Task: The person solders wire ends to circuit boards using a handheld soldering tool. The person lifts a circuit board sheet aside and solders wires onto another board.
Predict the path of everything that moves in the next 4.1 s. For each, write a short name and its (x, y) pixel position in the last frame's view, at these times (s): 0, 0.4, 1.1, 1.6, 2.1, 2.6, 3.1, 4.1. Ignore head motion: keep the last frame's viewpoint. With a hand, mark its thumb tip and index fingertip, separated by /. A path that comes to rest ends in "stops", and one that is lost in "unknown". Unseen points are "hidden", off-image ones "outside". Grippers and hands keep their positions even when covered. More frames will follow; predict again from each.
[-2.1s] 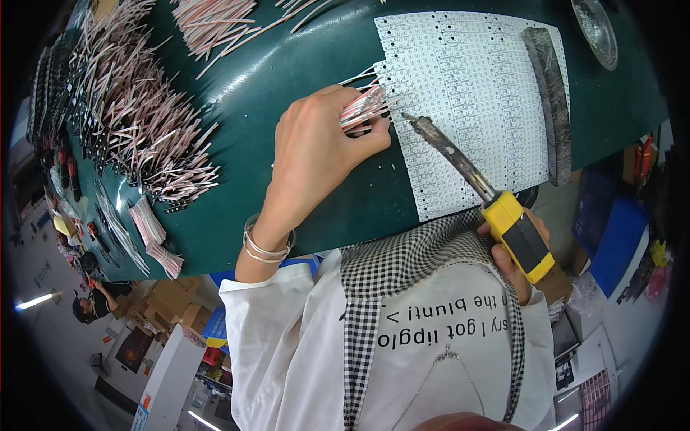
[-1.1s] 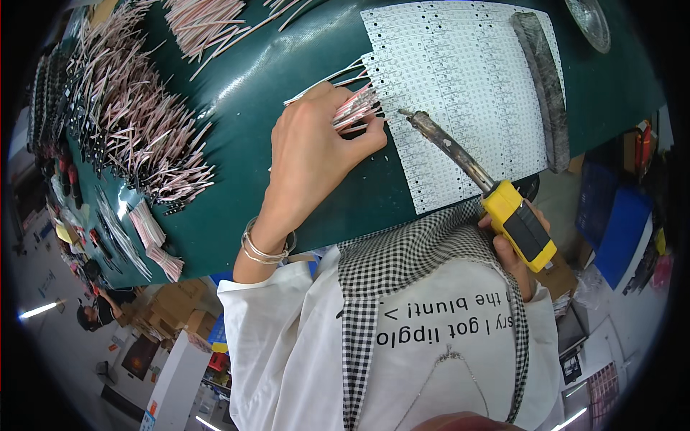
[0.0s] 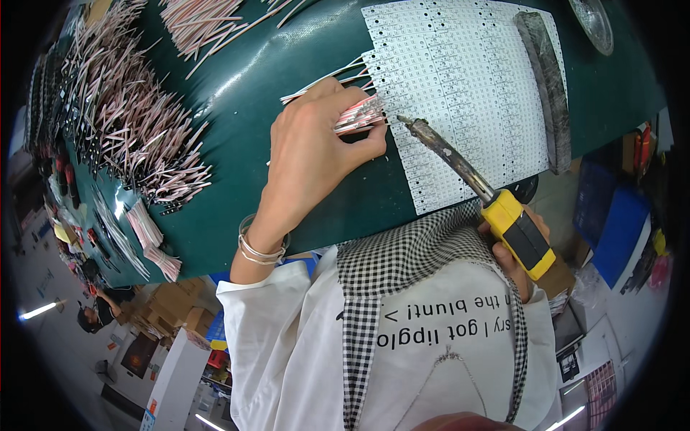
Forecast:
yellow and black soldering gun: (506, 215) (502, 211) (520, 245) (533, 251) (522, 229) (499, 212) (500, 216) (535, 253)
bundle of pink and white wires: (359, 115) (362, 112) (336, 124) (367, 152) (386, 141) (367, 130) (366, 131) (367, 157)
left hand: (369, 128)/(361, 113) (371, 128)/(363, 112) (355, 142)/(365, 129) (404, 173)/(387, 169) (403, 158)/(388, 148) (379, 143)/(365, 134) (378, 144)/(366, 137) (381, 169)/(389, 157)
right hand: (478, 246)/(494, 208) (477, 245)/(492, 208) (491, 275)/(506, 242) (508, 279)/(519, 248) (498, 260)/(511, 225) (477, 243)/(489, 208) (476, 246)/(490, 211) (501, 278)/(516, 251)

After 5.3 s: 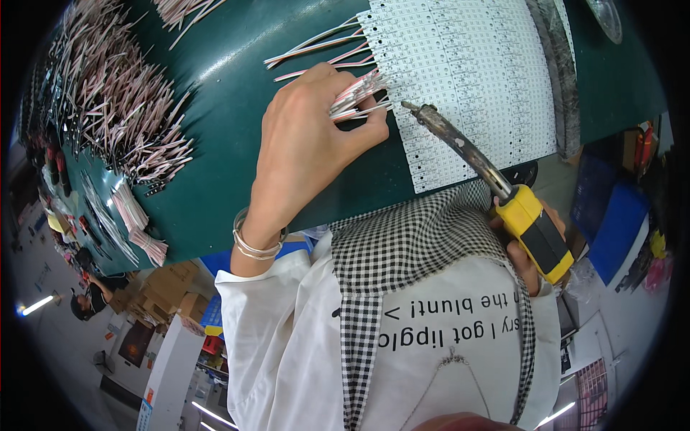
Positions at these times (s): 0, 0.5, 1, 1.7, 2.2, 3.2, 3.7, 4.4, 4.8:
yellow and black soldering gun: (522, 212) (519, 209) (523, 213) (535, 221) (571, 266) (512, 227) (517, 230) (512, 232) (510, 229)
bundle of pink and white wires: (356, 97) (357, 94) (366, 102) (378, 102) (253, 117) (375, 132) (377, 131) (382, 138) (382, 132)
left hand: (375, 113)/(356, 105) (372, 112)/(354, 105) (381, 116)/(376, 104) (390, 117)/(385, 104) (269, 125)/(276, 103) (384, 148)/(367, 143) (386, 144)/(366, 139) (391, 153)/(385, 140) (391, 148)/(384, 138)
right hand: (486, 243)/(506, 200) (485, 241)/(504, 200) (496, 244)/(512, 205) (504, 252)/(520, 216) (545, 294)/(538, 263) (489, 261)/(503, 224) stops

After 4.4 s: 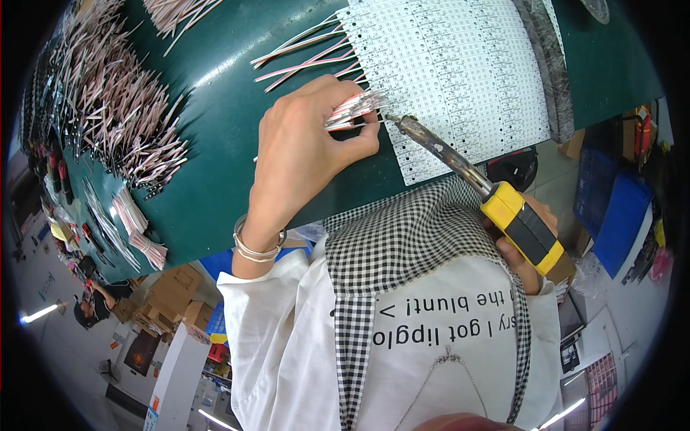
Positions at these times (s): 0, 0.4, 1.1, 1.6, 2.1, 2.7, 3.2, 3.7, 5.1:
yellow and black soldering gun: (507, 207) (504, 204) (511, 213) (506, 213) (492, 211) (501, 211) (498, 208) (506, 206) (511, 207)
bundle of pink and white wires: (353, 110) (352, 104) (318, 120) (346, 133) (348, 131) (352, 124) (355, 124) (352, 121) (345, 127)
left hand: (363, 125)/(356, 111) (363, 120)/(355, 110) (330, 126)/(332, 110) (360, 147)/(349, 141) (361, 139)/(342, 138) (364, 132)/(344, 134) (367, 127)/(350, 123) (365, 127)/(354, 119) (360, 137)/(350, 128)

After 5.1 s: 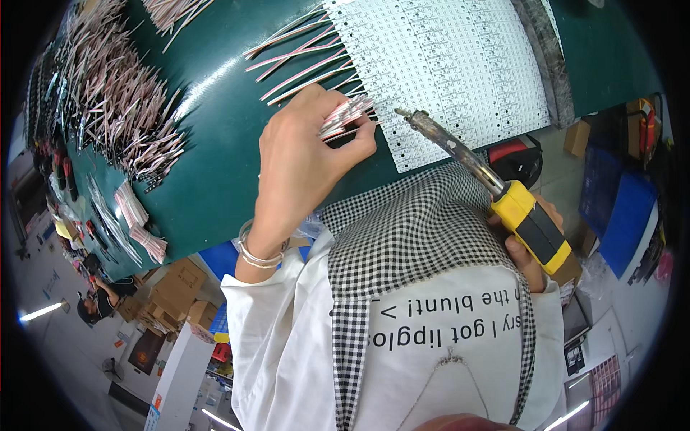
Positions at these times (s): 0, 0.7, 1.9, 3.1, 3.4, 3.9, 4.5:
yellow and black soldering gun: (516, 207) (505, 203) (519, 207) (507, 207) (503, 210) (502, 216) (521, 228)
bundle of pink and white wires: (345, 116) (345, 112) (330, 100) (366, 118) (363, 121) (360, 129) (362, 128)
left hand: (360, 127)/(349, 117) (356, 125)/(339, 121) (339, 105)/(343, 94) (380, 130)/(356, 126) (372, 133)/(349, 129) (373, 142)/(356, 135) (374, 141)/(355, 132)

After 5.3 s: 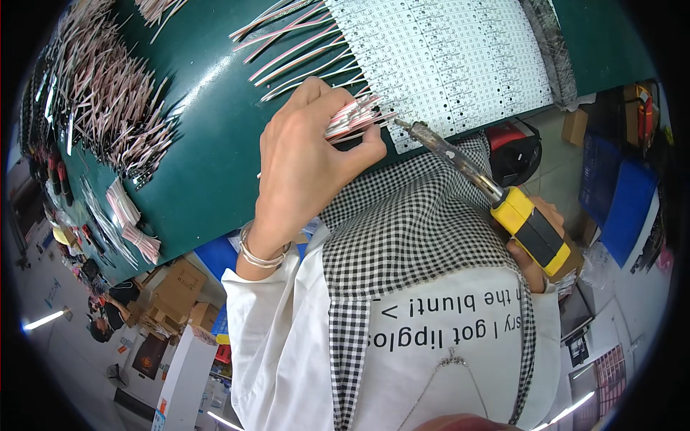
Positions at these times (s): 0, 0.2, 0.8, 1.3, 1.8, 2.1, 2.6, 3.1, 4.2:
yellow and black soldering gun: (516, 212) (513, 210) (513, 207) (506, 209) (514, 211) (525, 213) (536, 222) (534, 233) (525, 228)
bundle of pink and white wires: (354, 117) (357, 117) (353, 114) (351, 123) (356, 117) (335, 106) (126, 141) (109, 149) (344, 158)
left hand: (364, 130)/(348, 115) (367, 130)/(350, 117) (362, 126)/(347, 114) (365, 138)/(351, 119) (368, 135)/(354, 116) (357, 118)/(347, 111) (106, 139)/(145, 112) (115, 115)/(136, 100) (358, 154)/(350, 145)
right hand: (488, 245)/(509, 201) (486, 240)/(506, 201) (485, 239)/(506, 196) (485, 232)/(499, 201) (487, 244)/(506, 202) (494, 249)/(512, 204) (504, 259)/(520, 216) (499, 273)/(513, 224) (500, 264)/(516, 226)

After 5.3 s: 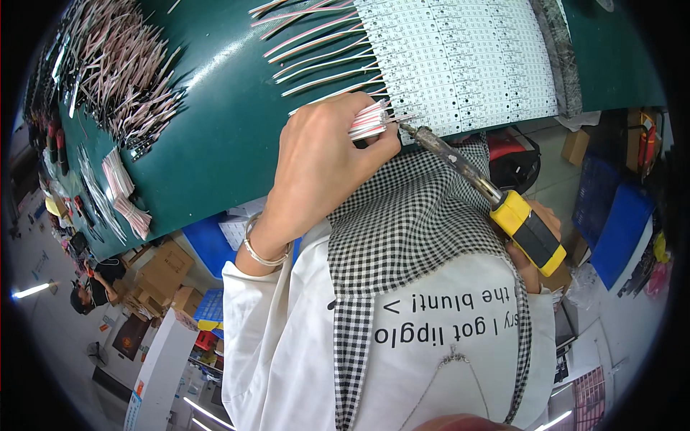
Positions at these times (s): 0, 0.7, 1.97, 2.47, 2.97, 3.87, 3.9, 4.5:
yellow and black soldering gun: (514, 214) (518, 212) (535, 222) (523, 218) (527, 218) (526, 215) (526, 215) (543, 222)
bundle of pink and white wires: hidden (377, 117) (393, 139) (390, 133) (395, 131) (416, 130) stops
right hand: (492, 238)/(508, 206) (498, 232)/(513, 203) (512, 246)/(525, 210) (503, 221)/(515, 200) (505, 224)/(518, 198) (509, 226)/(522, 199) (509, 226)/(522, 198) (519, 237)/(536, 204)

